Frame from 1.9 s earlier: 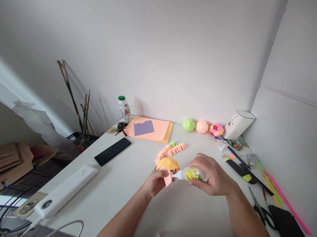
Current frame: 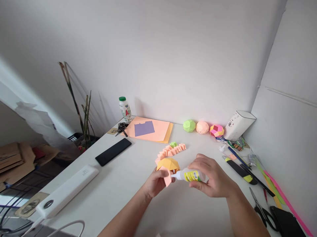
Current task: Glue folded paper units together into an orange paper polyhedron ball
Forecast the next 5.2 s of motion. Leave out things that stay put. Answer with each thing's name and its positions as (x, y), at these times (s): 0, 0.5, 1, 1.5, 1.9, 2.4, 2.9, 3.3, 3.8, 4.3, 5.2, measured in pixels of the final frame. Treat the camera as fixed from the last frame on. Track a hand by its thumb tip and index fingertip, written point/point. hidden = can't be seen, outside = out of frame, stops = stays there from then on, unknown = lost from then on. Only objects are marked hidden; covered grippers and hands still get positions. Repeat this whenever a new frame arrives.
orange partial paper polyhedron: (167, 167) (167, 166) (160, 161) (138, 150) (142, 152) (151, 155) (163, 160) (163, 161) (162, 162) (162, 162) (162, 160)
glue bottle with yellow label: (190, 176) (190, 174) (197, 163) (198, 163) (200, 167) stops
peach folded paper unit: hidden (158, 161) (158, 161) (158, 161) (158, 161) (169, 166) (175, 168) (174, 169) (174, 172) (174, 173) (172, 167)
left hand: (170, 174)/(174, 168) (169, 175)/(174, 168) (159, 170)/(165, 161) (137, 154)/(139, 148) (143, 157)/(145, 151) (154, 160)/(157, 156) (165, 169)/(168, 164) (165, 168)/(169, 160) (165, 170)/(164, 172) (165, 171)/(168, 165) (166, 164)/(171, 160)
right hand: (189, 185)/(188, 171) (190, 184)/(189, 171) (200, 162)/(197, 157) (198, 166)/(202, 164) (167, 164)/(168, 164) (169, 163)/(168, 166) (177, 165)/(174, 165) (176, 165)/(173, 165) (175, 167)/(172, 166) (174, 168)/(172, 167) (177, 171)/(170, 168)

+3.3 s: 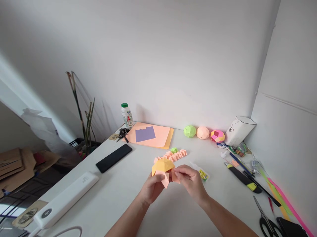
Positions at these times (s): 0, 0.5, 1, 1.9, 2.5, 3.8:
glue bottle with yellow label: (202, 174) (202, 174) (202, 174) (202, 174) (198, 170) (195, 175)
left hand: (165, 175)/(170, 167) (166, 177)/(165, 179) (165, 178)/(169, 172) (167, 170)/(171, 167) (167, 174)/(168, 181) (170, 178)/(173, 178)
right hand: (177, 172)/(174, 172) (175, 174)/(172, 173) (175, 175)/(172, 174) (178, 178)/(170, 175) (202, 175)/(198, 168) (193, 176)/(195, 173)

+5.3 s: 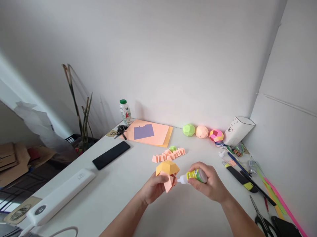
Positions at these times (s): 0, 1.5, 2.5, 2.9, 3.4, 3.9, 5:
glue bottle with yellow label: (193, 176) (194, 175) (192, 173) (193, 171) (192, 173) (194, 174) (194, 183)
right hand: (189, 179)/(192, 175) (190, 178)/(192, 173) (191, 170)/(190, 168) (192, 167)/(192, 166) (191, 171)/(191, 169) (192, 176)/(192, 172) (191, 187)/(190, 180)

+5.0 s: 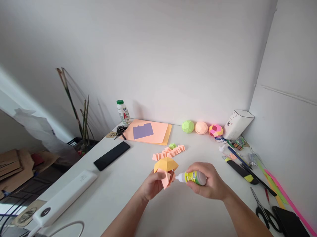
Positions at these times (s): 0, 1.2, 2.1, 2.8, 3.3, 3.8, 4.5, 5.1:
glue bottle with yellow label: (192, 178) (192, 179) (193, 180) (193, 183) (192, 181) (192, 182) (204, 171) (203, 167)
peach folded paper unit: (171, 178) (171, 178) (170, 178) (168, 181) (169, 182) (169, 182) (170, 179) (176, 173)
left hand: (166, 176)/(171, 174) (165, 175)/(171, 174) (164, 175)/(171, 172) (159, 179)/(167, 174) (161, 179)/(169, 178) (162, 180)/(169, 179) (161, 177)/(169, 171) (169, 177)/(171, 172)
right hand: (190, 182)/(189, 175) (190, 183)/(188, 176) (193, 183)/(192, 176) (195, 187)/(194, 178) (193, 187)/(193, 179) (192, 188)/(192, 180) (205, 173)/(207, 168) (173, 181)/(173, 174)

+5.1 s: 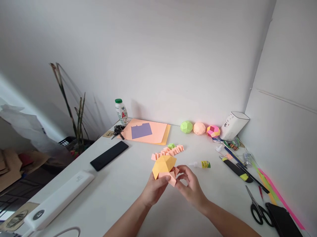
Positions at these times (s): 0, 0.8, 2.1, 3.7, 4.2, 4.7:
orange partial paper polyhedron: (164, 167) (164, 166) (166, 178) (168, 177) stops
peach folded paper unit: (176, 172) (180, 170) (174, 179) (174, 181) (174, 181) (174, 178)
left hand: (170, 176)/(172, 171) (169, 168)/(171, 166) (166, 164)/(176, 173) (168, 165)/(174, 163) stops
right hand: (173, 180)/(174, 173) (182, 168)/(183, 176) (176, 178)/(178, 182) (175, 177)/(176, 183) (174, 177)/(176, 183) (174, 175)/(177, 178)

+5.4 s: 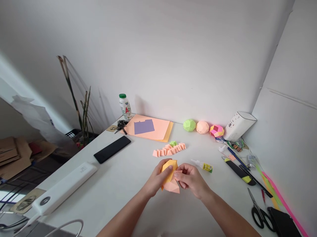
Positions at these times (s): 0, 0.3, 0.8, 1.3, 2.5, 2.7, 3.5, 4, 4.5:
orange partial paper polyhedron: (169, 173) (169, 173) (168, 169) (175, 179) (178, 189) (179, 191) (179, 194) (174, 195) (173, 197)
peach folded paper unit: (178, 174) (178, 175) (177, 167) (181, 174) (185, 187) (184, 189) (184, 189) (181, 191) (179, 193)
left hand: (172, 164)/(174, 162) (172, 164)/(173, 161) (164, 162)/(166, 158) (175, 176)/(176, 169) (175, 182)/(175, 183) (174, 182)/(175, 184) (174, 183)/(175, 183) (173, 178)/(172, 184) (172, 177)/(171, 185)
right hand: (175, 172)/(178, 176) (175, 172)/(178, 175) (174, 175)/(177, 159) (182, 183)/(175, 160) (184, 180)/(186, 186) (185, 181)/(187, 190) (185, 181)/(189, 189) (182, 182)/(186, 189) (182, 187)/(188, 193)

